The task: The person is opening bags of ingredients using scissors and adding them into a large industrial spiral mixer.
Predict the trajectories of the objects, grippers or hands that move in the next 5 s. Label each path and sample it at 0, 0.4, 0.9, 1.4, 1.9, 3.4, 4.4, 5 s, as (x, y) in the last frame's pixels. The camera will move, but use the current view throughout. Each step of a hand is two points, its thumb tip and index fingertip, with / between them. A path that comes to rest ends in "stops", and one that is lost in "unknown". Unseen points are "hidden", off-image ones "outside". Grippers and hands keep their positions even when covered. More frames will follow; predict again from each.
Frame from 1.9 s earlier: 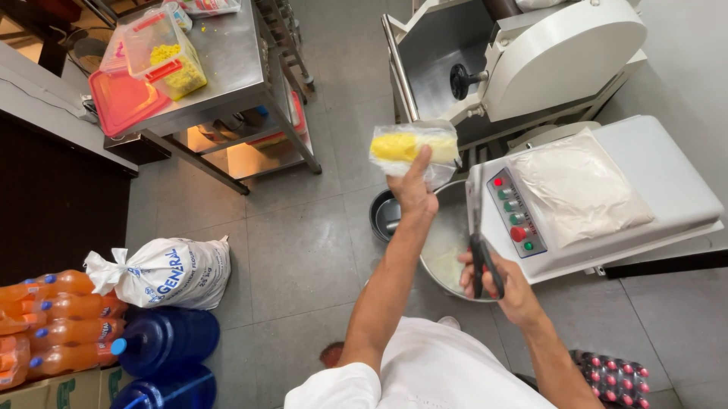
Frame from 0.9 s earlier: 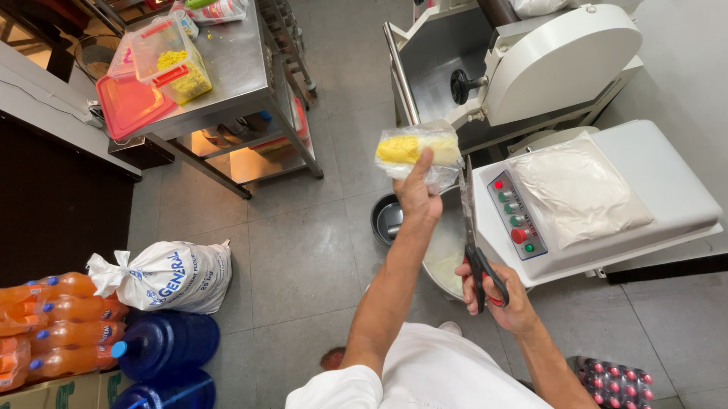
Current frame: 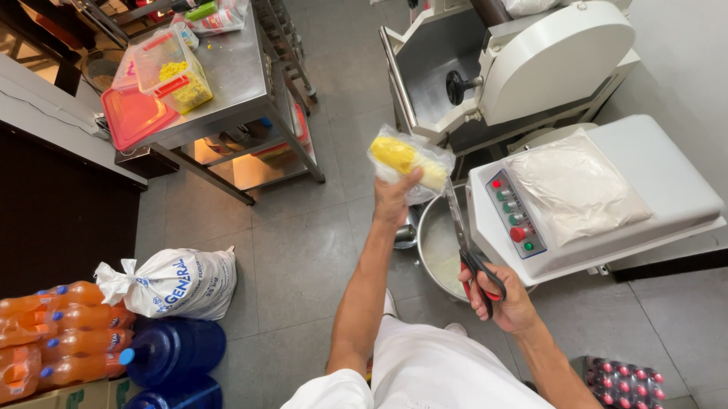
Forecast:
red and black scissors: (468, 254) (463, 247) (462, 203) (483, 186) (503, 191) (512, 179) (512, 141) (490, 135)
small plastic packet of yellow and white fat: (411, 161) (403, 163) (398, 115) (404, 101) (436, 93) (471, 128) (462, 156) (441, 159)
left hand: (428, 169)/(404, 145) (411, 173)/(406, 153) (403, 123)/(401, 111) (401, 100)/(402, 96) (435, 90)/(432, 88) (462, 126)/(464, 115) (452, 133)/(451, 139) (435, 130)/(436, 153)
right hand: (481, 271)/(463, 277) (482, 260)/(459, 274) (476, 208)/(461, 226) (493, 196)/(476, 205) (520, 200)/(502, 213) (533, 190)/(510, 202) (482, 170)/(496, 161) (458, 157)/(470, 150)

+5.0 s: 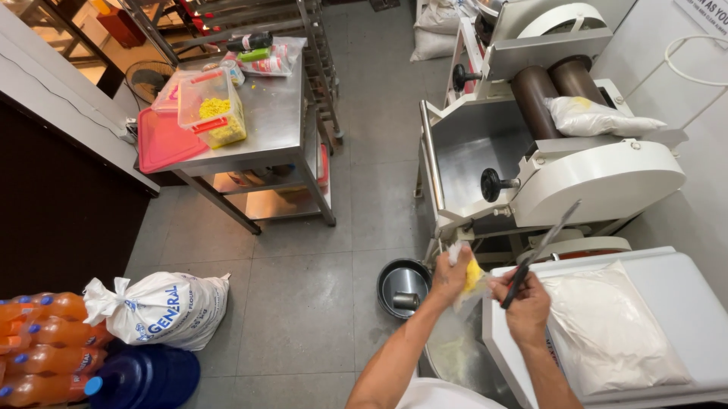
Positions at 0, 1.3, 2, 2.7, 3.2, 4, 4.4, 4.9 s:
red and black scissors: (526, 264) (493, 307) (491, 297) (523, 303) (594, 336) (612, 319) stops
small plastic packet of yellow and white fat: (471, 278) (452, 211) (459, 213) (474, 301) (454, 337) (470, 326) (461, 350) (467, 381)
left hand: (470, 248)/(466, 268) (443, 179)/(447, 195) (461, 198)/(453, 211) (472, 262)/(477, 278) (456, 297)/(473, 312) (494, 303)/(496, 323) (472, 320)/(477, 353) (367, 290)/(373, 296)
right hand: (490, 282)/(504, 279) (512, 340)/(489, 335) (514, 325)/(485, 326) (486, 313)/(504, 313) (596, 364)/(612, 351) (479, 330)/(483, 327) (471, 353)/(471, 355) (485, 383)/(487, 384)

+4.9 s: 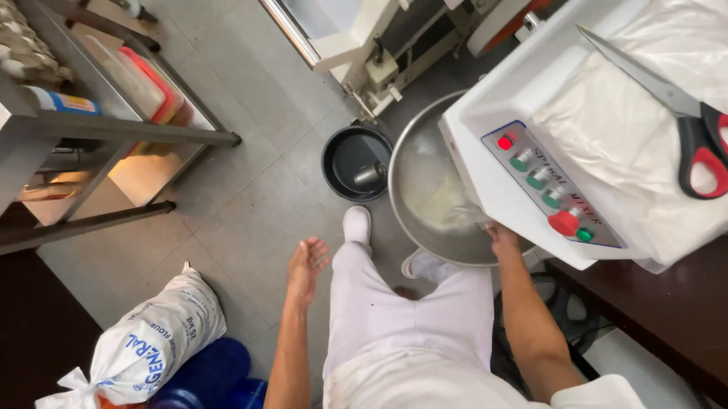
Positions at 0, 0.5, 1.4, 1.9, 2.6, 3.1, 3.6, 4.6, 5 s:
red and black scissors: (689, 116) (689, 116) (689, 116) (689, 116) (706, 120) (671, 117) outside outside outside
small plastic packet of yellow and white fat: (473, 218) (486, 210) (516, 290) hidden hidden hidden hidden hidden hidden
left hand: (304, 236)/(317, 233) (313, 241)/(321, 237) (320, 235)/(328, 234) (279, 133)/(290, 134) outside unknown
right hand: (492, 209)/(494, 207) (507, 203)/(511, 197) (540, 324)/(543, 316) unknown

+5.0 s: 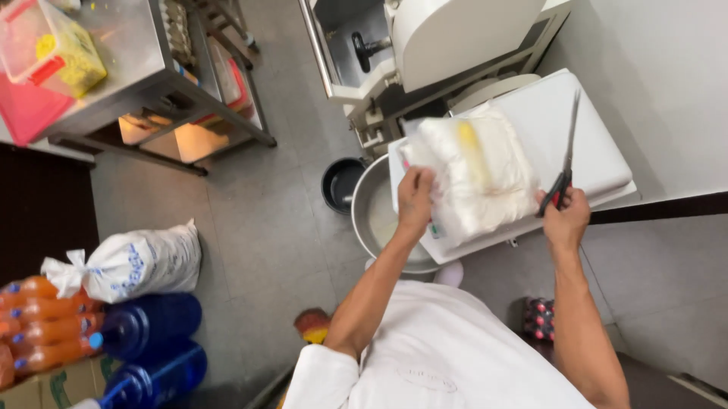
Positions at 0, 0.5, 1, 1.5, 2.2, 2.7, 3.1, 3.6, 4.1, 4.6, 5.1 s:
red and black scissors: (564, 180) (483, 340) (450, 299) (442, 259) (348, 205) (347, 255) (510, 202) (512, 340) (512, 228) (419, 164) (373, 130)
large clear bag of white ingredients: (475, 176) (452, 176) (447, 178) (444, 179) (439, 190) (439, 190) (453, 180) (463, 176) (476, 184) (491, 178) (491, 178)
strip of white and yellow ingredient sachets: (483, 153) (461, 163) (461, 163) (461, 163) (461, 163) (461, 163) (461, 163) (469, 159) (418, 174) (279, 232) (282, 102)
thin clear plastic strip: hidden hidden hidden (403, 197) (322, 277) hidden hidden hidden hidden hidden hidden
left hand: (429, 176)/(431, 184) (433, 237)/(432, 239) (427, 240)/(421, 249) (423, 242)/(421, 247) (306, 316)/(300, 313) unknown
right hand: (539, 197)/(558, 194) (489, 359)/(473, 350) (452, 317)/(440, 320) (440, 270)/(437, 279) (338, 216)/(349, 225) (350, 271)/(366, 272) (488, 229)/(486, 214) (486, 331)/(487, 326) (479, 237)/(489, 236) (410, 184)/(419, 173) (342, 153)/(351, 130)

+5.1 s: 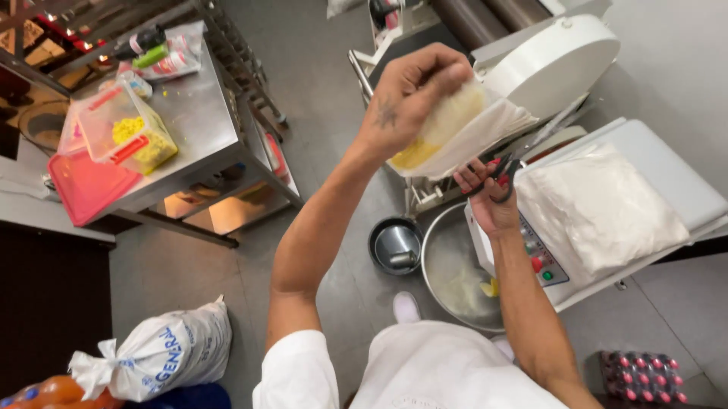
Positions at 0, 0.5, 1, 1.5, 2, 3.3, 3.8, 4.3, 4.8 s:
red and black scissors: (512, 162) (582, 181) (488, 267) (471, 261) (457, 247) (467, 279) (474, 283) stops
strip of white and yellow ingredient sachets: (461, 134) (475, 202) (445, 281) (429, 241) (391, 225) (451, 239) (460, 253) (463, 250) (460, 255)
left hand: (461, 68)/(466, 79) (371, 173)/(368, 174) (410, 286)/(411, 272) (434, 263)/(420, 238) (399, 254)/(386, 223) (442, 254)/(434, 230) (458, 258)/(451, 242) (463, 259)/(459, 242) (456, 264)/(452, 250)
right hand: (492, 184)/(495, 163) (520, 222)/(544, 208) (458, 292)/(474, 283) (451, 264)/(453, 269) (431, 249)/(444, 251) (469, 287)/(465, 297) (471, 295)/(476, 302) (489, 289)/(475, 302) (479, 291)/(477, 301)

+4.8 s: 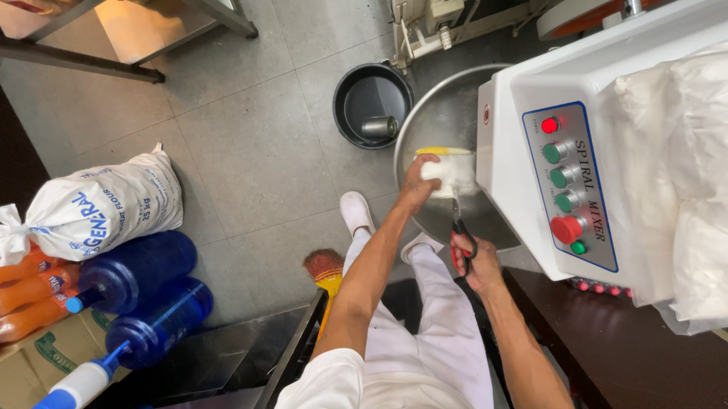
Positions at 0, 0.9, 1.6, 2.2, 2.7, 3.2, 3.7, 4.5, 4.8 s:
red and black scissors: (457, 223) (444, 162) (456, 153) (459, 154) (464, 155) (464, 152) (464, 153) (455, 156) (461, 156)
strip of white and yellow ingredient sachets: (447, 172) (444, 148) (431, 161) (440, 162) (443, 161) (443, 160) (443, 163) stops
left hand: (438, 185)/(438, 160) (431, 162)/(429, 168) (418, 162)/(426, 157) (424, 159)/(426, 154) (426, 156)/(439, 143) (428, 161)/(437, 144) (435, 165)/(438, 137) (437, 164)/(428, 155) (423, 153)/(432, 140)
right hand: (458, 234)/(453, 243) (452, 185)/(457, 167) (456, 172)/(469, 162) (457, 171)/(469, 164) (465, 169)/(470, 174) (464, 171)/(475, 175) (464, 172)/(478, 175) (454, 175)/(468, 165) (463, 173)/(470, 171)

